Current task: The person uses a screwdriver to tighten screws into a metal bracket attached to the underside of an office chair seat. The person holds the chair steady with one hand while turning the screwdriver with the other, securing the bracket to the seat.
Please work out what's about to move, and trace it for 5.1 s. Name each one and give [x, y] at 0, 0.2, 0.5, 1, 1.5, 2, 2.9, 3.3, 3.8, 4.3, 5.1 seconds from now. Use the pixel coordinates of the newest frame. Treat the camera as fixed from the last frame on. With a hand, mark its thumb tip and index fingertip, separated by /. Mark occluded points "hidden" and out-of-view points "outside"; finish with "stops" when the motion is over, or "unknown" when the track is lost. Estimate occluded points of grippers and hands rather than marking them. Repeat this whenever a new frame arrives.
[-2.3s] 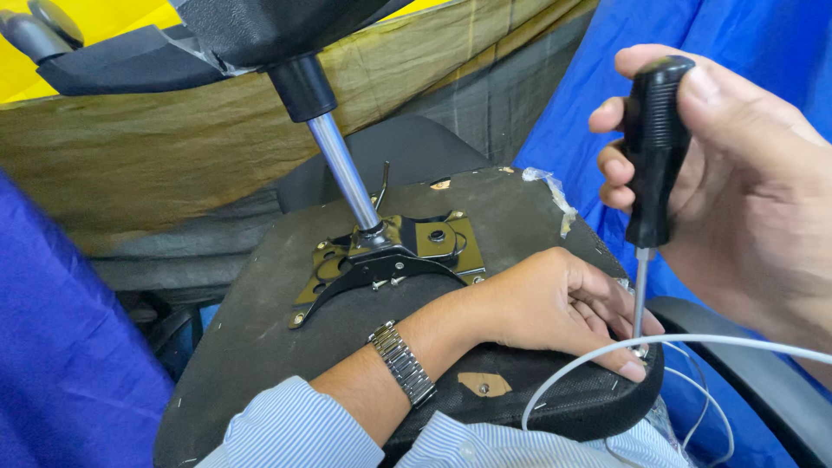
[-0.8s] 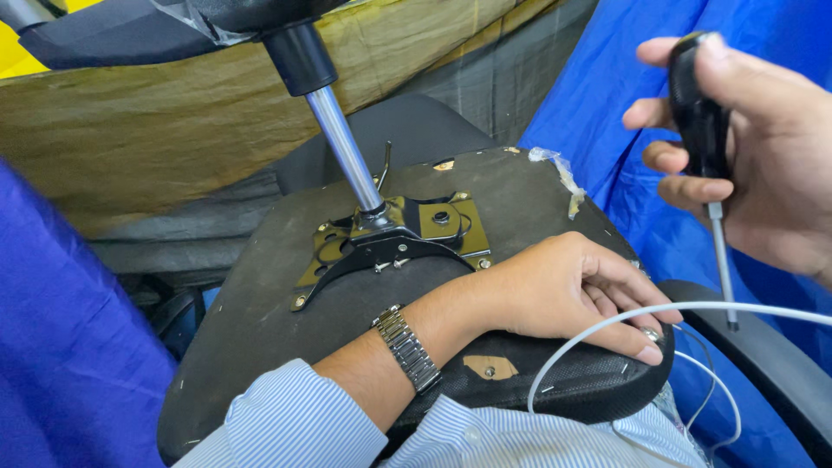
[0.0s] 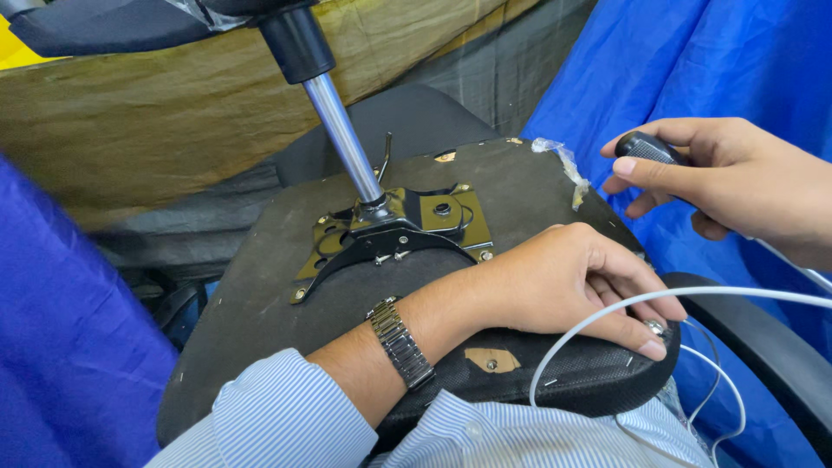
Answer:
black-handled screwdriver: [676, 169] [667, 167] [659, 171] [632, 171] [583, 180] [578, 175] [557, 173] [542, 157] [414, 131] [460, 155] [444, 176]
small silver screw: [400, 255] [400, 255] [400, 255] [400, 255] hidden hidden hidden [330, 196] [375, 164] hidden hidden
small silver screw: [382, 259] [382, 259] [382, 259] [382, 259] [382, 259] [382, 259] [382, 259] [382, 259] [382, 259] [379, 241] [373, 212]
left hand: [653, 352]/[677, 315] [650, 348]/[668, 323] [634, 347]/[692, 299] [435, 218]/[447, 196] [418, 292]/[440, 271] [374, 279]/[405, 267] [387, 267]/[401, 255] [322, 191]/[328, 169] [369, 166]/[367, 153] [358, 273]/[366, 266] [362, 222]/[367, 214]
right hand: [618, 165]/[609, 163] [615, 174]/[613, 168] [614, 184]/[612, 173] [576, 199]/[584, 172] [539, 207]/[542, 167] [533, 203]/[539, 171] [511, 204]/[510, 168] [502, 191]/[498, 155] [377, 191]/[386, 162] [429, 200]/[451, 180] [410, 216]/[405, 201]

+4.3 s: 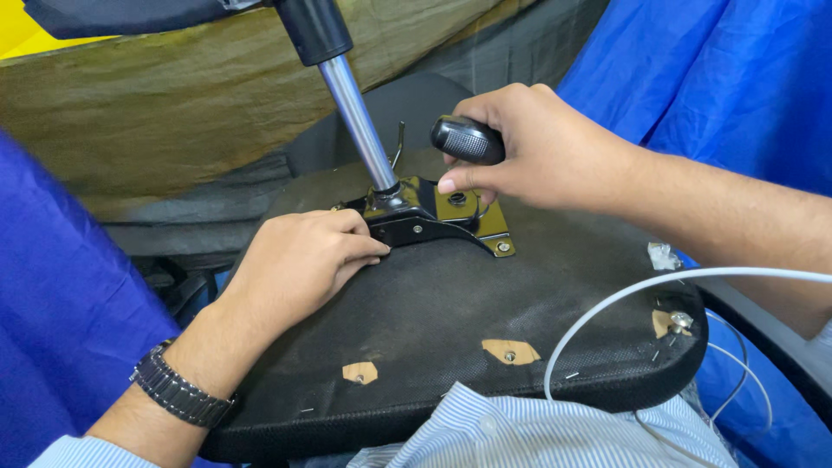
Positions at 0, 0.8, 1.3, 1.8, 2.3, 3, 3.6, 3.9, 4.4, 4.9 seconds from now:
black-handled screwdriver: [476, 143] [459, 165] [464, 142] [510, 126] [610, 158] [573, 158] [542, 128] [561, 107] [588, 221] [613, 217]
black office chair: [411, 225] [411, 225] [411, 225] [411, 225] [410, 226] [396, 234] [411, 220] [418, 219] [417, 236] [425, 234]
small silver screw: [389, 229] [390, 200] [420, 169] hidden hidden [532, 162] [536, 195] [539, 214] [543, 246] hidden
left hand: [370, 265]/[377, 259] [375, 212]/[380, 205] [409, 166]/[414, 171] [299, 107]/[312, 110] [326, 104]/[393, 164] [312, 109]/[360, 176] [335, 95]/[373, 167] [343, 99]/[381, 159] [463, 169]/[340, 124] [586, 257]/[581, 186]
right hand: [443, 190]/[466, 170] [424, 206]/[419, 191] [411, 188]/[414, 178] [473, 167]/[481, 163] [572, 183]/[575, 171] [538, 176]/[543, 167] [520, 154]/[520, 144] [530, 143]/[530, 134] [546, 264]/[563, 257] [577, 259]/[584, 250]

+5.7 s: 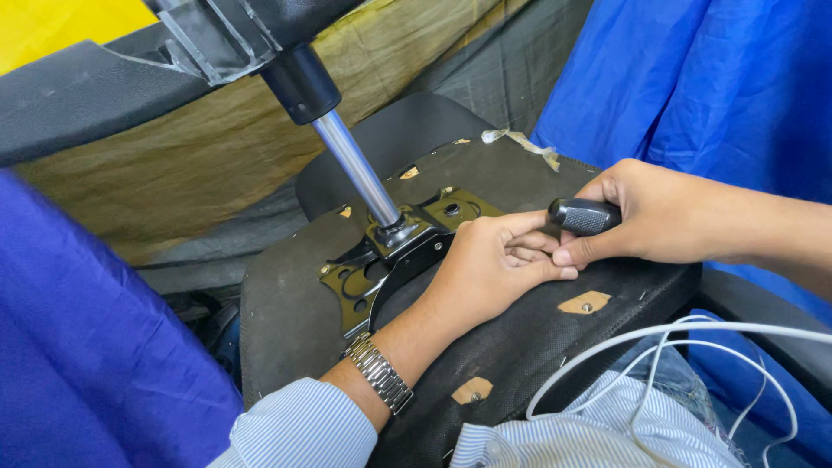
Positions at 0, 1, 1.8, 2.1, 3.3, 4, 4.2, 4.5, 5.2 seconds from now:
black-handled screwdriver: [591, 217] [638, 220] [644, 235] [632, 228] [594, 239] [587, 245] [589, 240] [587, 234] [625, 136]
small silver screw: hidden hidden [626, 290] [612, 282] [575, 292] hidden hidden hidden [582, 284]
left hand: [569, 268]/[573, 225] [617, 318]/[617, 292] [585, 336]/[578, 304] [560, 311]/[558, 296] [560, 312]/[555, 293] [568, 314]/[562, 290] [571, 307]/[569, 282] [576, 302]/[580, 280] [584, 304]/[574, 289]
right hand: [556, 266]/[569, 259] [625, 278]/[638, 265] [641, 298]/[639, 278] [625, 292]/[624, 275] [590, 299]/[597, 288] [584, 306]/[586, 297] [582, 308]/[599, 286] [585, 303]/[586, 275] [626, 48]/[574, 81]

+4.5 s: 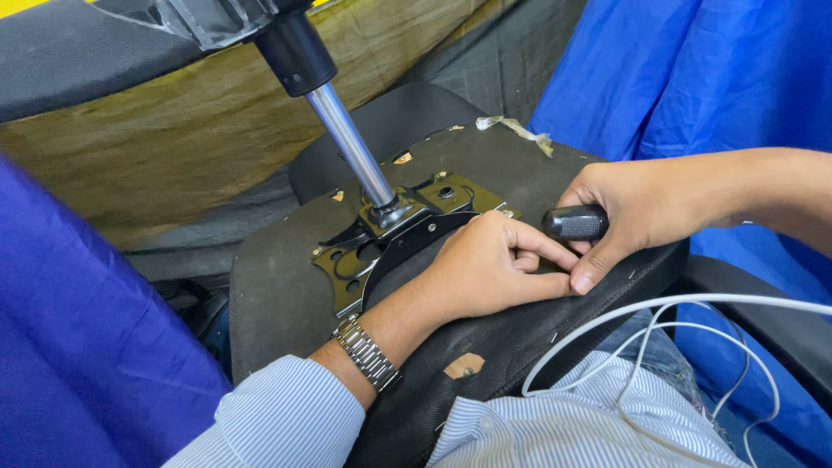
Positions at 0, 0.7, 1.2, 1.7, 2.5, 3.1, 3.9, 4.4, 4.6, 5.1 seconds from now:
black-handled screwdriver: [581, 224] [622, 121] [616, 109] [595, 115] [584, 131] [553, 148] [579, 142] [587, 137] [560, 153] [586, 149]
left hand: [570, 289]/[573, 269] [577, 291]/[568, 277] [579, 291]/[566, 277] [576, 292]/[561, 277] [580, 299]/[582, 279] stops
right hand: [579, 291]/[579, 265] [625, 33]/[573, 67] outside/[594, 46] outside/[563, 42] outside/[548, 10] [560, 13]/[491, 49] [546, 45]/[536, 43] outside/[552, 3] [546, 83]/[535, 52] [570, 49]/[560, 38]

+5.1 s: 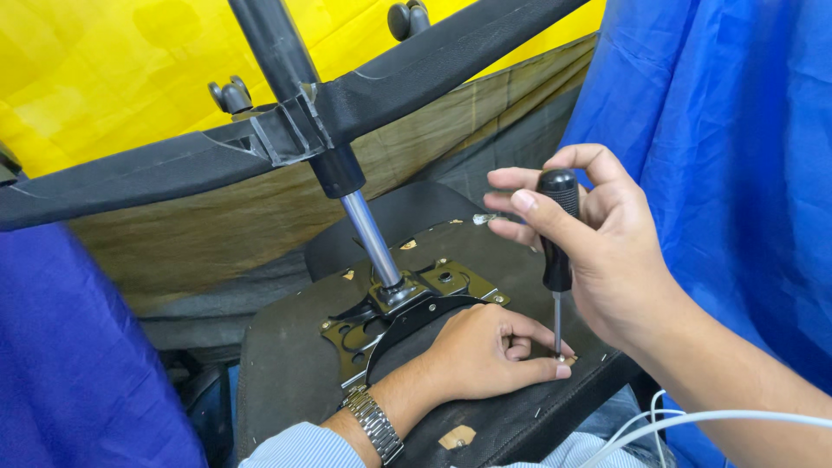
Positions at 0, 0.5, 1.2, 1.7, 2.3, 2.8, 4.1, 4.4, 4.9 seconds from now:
black-handled screwdriver: [558, 254] [553, 251] [537, 249] [542, 251] [550, 250] [540, 251] [555, 253] stops
left hand: [564, 379]/[566, 360] [563, 377]/[565, 359] [563, 369]/[559, 357] [561, 372]/[556, 356] stops
right hand: [543, 183]/[536, 170] [528, 194]/[536, 171] [539, 186]/[513, 166] [521, 207]/[525, 177] [524, 182]/[524, 160] [533, 181]/[500, 159] [527, 190]/[537, 163] [524, 200]/[548, 169] [523, 202]/[555, 160]

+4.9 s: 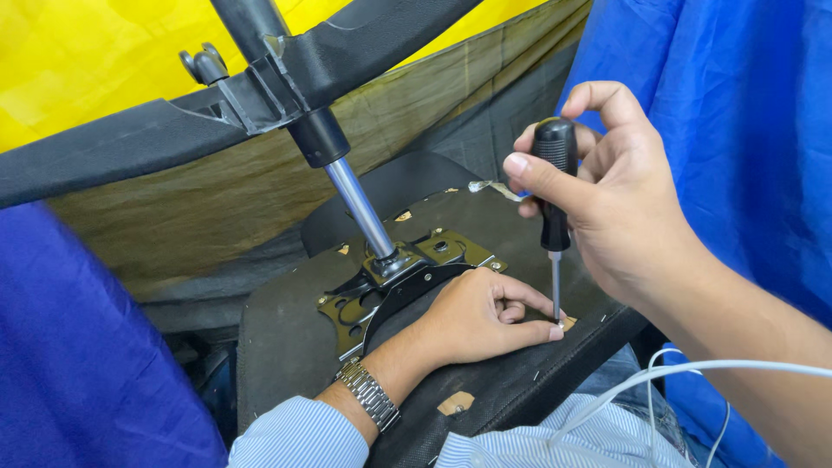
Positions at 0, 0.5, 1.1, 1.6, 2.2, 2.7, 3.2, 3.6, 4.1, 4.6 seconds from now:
right hand: [518, 159]/[552, 112] [523, 166]/[551, 121] [529, 131]/[518, 128] [523, 146]/[500, 117] [556, 118]/[512, 100] [565, 114]/[522, 124] [558, 110]/[511, 129] [550, 128]/[526, 127] [547, 111]/[534, 115] [548, 140]/[531, 129]

